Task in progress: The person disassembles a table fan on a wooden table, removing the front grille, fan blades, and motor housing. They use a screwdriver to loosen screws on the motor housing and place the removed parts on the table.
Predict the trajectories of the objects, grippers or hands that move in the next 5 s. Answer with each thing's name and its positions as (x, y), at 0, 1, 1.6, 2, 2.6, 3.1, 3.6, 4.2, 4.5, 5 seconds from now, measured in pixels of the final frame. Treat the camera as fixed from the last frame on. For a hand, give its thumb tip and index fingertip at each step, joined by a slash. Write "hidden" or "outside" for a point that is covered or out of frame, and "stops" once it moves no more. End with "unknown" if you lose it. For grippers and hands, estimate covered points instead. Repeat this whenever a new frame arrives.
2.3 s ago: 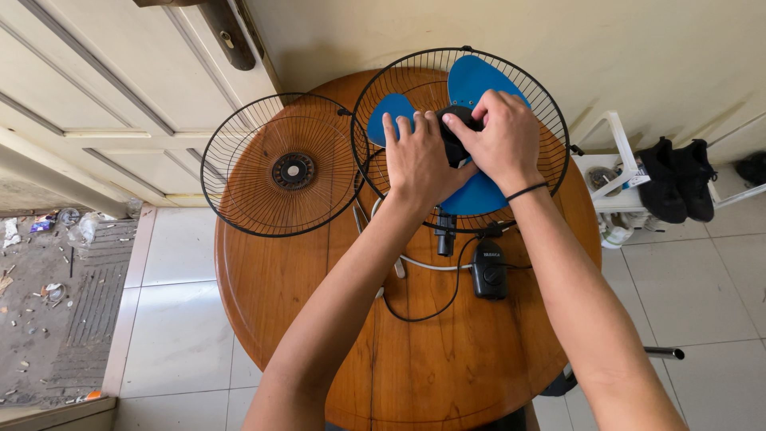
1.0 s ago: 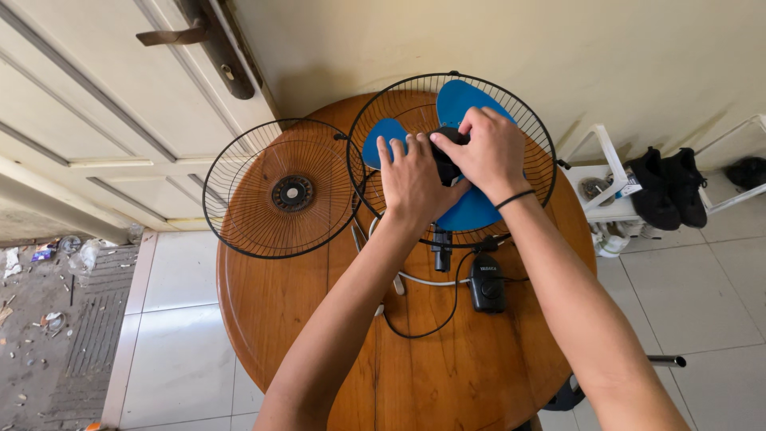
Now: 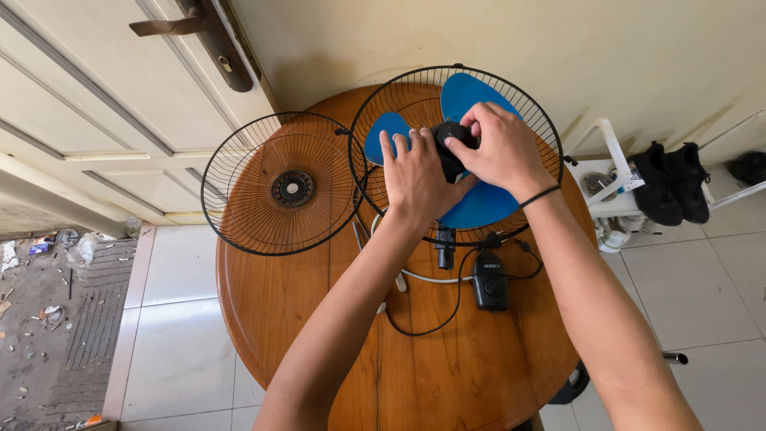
small black blade cap nut: (460, 135) (428, 125) (279, 185) (298, 191) (297, 191) (298, 190) (286, 182) (290, 189) stops
left hand: (475, 179)/(420, 128) (432, 155)/(410, 103) (302, 210)/(258, 174) (276, 239)/(227, 226) (296, 224)/(275, 214) (305, 230)/(282, 205) (294, 210)/(277, 202) (359, 141)/(341, 108) (417, 173)/(422, 117) (434, 175)/(447, 96)
right hand: (450, 143)/(469, 131) (435, 128)/(434, 114) (290, 189)/(288, 174) (297, 202)/(297, 184) (307, 196)/(298, 183) (301, 193)/(296, 183) (283, 186)/(281, 160) (326, 143)/(325, 128) (439, 141)/(451, 111) (438, 193)/(476, 120)

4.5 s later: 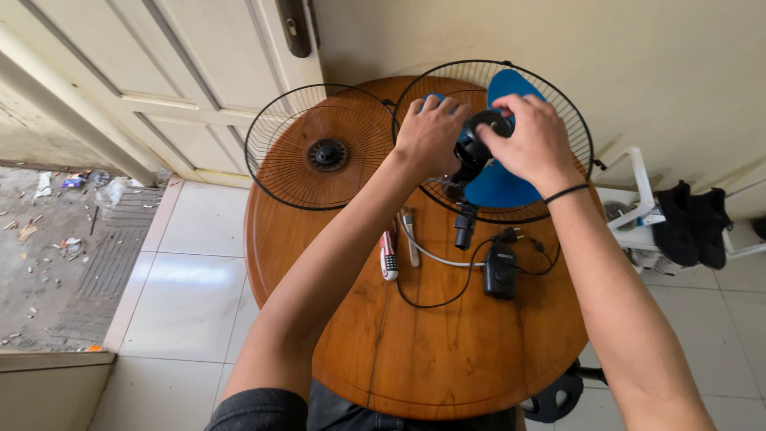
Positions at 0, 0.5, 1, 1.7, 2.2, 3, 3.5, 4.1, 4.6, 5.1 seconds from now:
small black blade cap nut: (327, 153) (327, 153) (327, 153) (327, 153) (327, 153) (327, 153) (327, 153) (331, 155) (371, 114) (336, 141)
blue three-blade fan propeller: (485, 132) (490, 134) (496, 125) (376, 98) (335, 199) (290, 201) (264, 195) (249, 168) (314, 142) (334, 154)
left hand: (449, 158)/(464, 106) (464, 165)/(491, 92) (468, 164)/(496, 77) (367, 152)/(351, 35) (329, 248)/(322, 142) (297, 242)/(266, 155) (268, 230)/(232, 149) (259, 209)/(220, 129) (318, 177)/(299, 107) (340, 185)/(316, 123)
right hand: (477, 128)/(494, 102) (467, 179)/(515, 118) (480, 171)/(522, 105) (436, 228)/(467, 197) (467, 189)/(467, 185) (351, 232)/(365, 190) (347, 212)/(349, 230) (327, 163)/(332, 152) (376, 108)/(377, 119) (334, 147)/(337, 135)

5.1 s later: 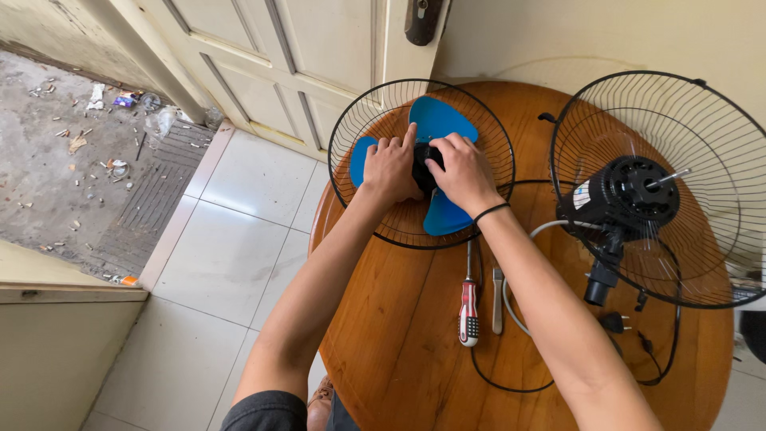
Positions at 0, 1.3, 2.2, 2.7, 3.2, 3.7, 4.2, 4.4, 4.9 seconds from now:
black lobed grille lock nut: (646, 188) (646, 188) (646, 188) (638, 171) (627, 169) (628, 172) (617, 171) stops
black wire rear grille with clips: (666, 187) (666, 187) (666, 187) (666, 187) (661, 182) (654, 180) (652, 182) (654, 183) (648, 183)
left hand: (418, 200)/(409, 122) (419, 191)/(421, 137) (619, 195)/(634, 154) (623, 225)/(602, 166) (622, 228)/(603, 163) (619, 230)/(605, 148) (614, 235)/(602, 151) (616, 234)/(606, 151) (607, 234)/(597, 153)
right hand: (427, 160)/(433, 145) (430, 221)/(435, 196) (684, 178)/(692, 167) (617, 178)/(646, 172) (600, 173)/(635, 172) (602, 178)/(642, 171) (598, 179)/(627, 172) (599, 190)/(614, 167) (593, 184)/(631, 177)

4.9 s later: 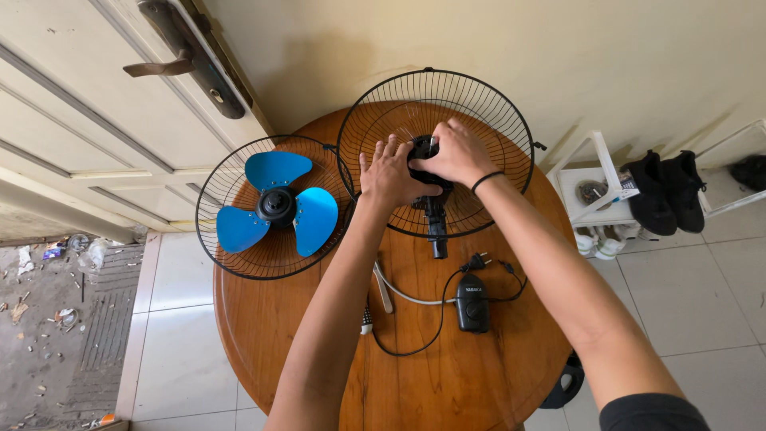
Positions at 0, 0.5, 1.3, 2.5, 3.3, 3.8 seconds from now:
right hand: (415, 166)/(440, 149) (444, 169)/(419, 138) (435, 173)/(419, 145) (447, 169)/(427, 148) (425, 178)/(426, 150) (430, 175)/(422, 153)

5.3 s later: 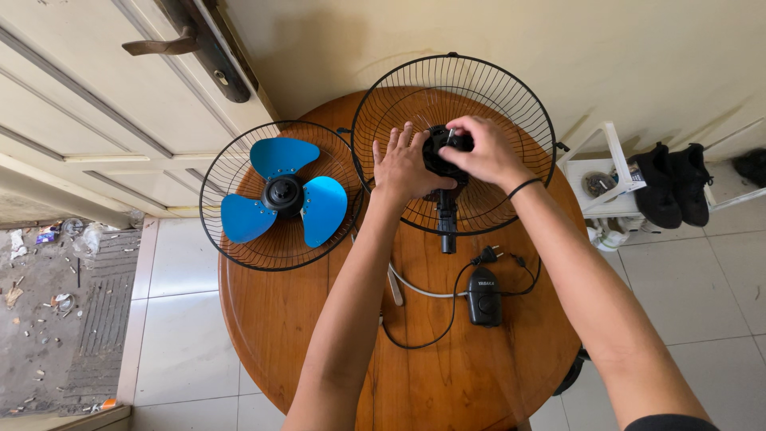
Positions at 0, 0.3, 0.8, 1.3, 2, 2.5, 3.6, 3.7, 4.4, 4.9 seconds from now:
black lobed grille lock nut: (451, 142) (448, 144) (448, 143) (450, 142) (451, 143) (449, 142) (450, 133) (450, 128) (404, 114) (271, 161)
left hand: (453, 192)/(425, 131) (452, 192)/(424, 130) (452, 193)/(425, 131) (452, 192)/(424, 131) (452, 193)/(424, 131) (453, 192)/(426, 130) (452, 192)/(423, 131) (453, 190)/(424, 130) (386, 151)/(359, 105) (273, 189)/(265, 177)
right hand: (445, 155)/(451, 134) (451, 163)/(441, 131) (438, 164)/(446, 124) (467, 141)/(461, 109) (451, 161)/(440, 128) (441, 165)/(448, 118) (443, 150)/(455, 126) (446, 144)/(457, 121) (401, 132)/(410, 102) (274, 182)/(275, 146)

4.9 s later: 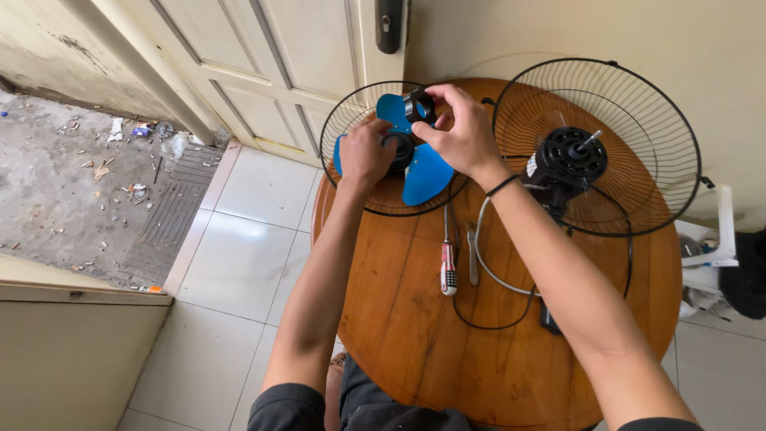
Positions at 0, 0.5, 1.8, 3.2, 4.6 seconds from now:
black lobed grille lock nut: (420, 108) (418, 139) (402, 145) stops
black wire rear grille with clips: (592, 146) (592, 146) (592, 146) (592, 146) (602, 123)
left hand: (393, 139)/(390, 126) (406, 152)/(395, 136) (397, 166)/(385, 134) (385, 155)/(380, 118) (497, 132)/(500, 123)
right hand: (417, 127)/(427, 96) (412, 150)/(425, 127) (397, 159)/(405, 135) (394, 151)/(410, 113) (655, 191)/(665, 172)

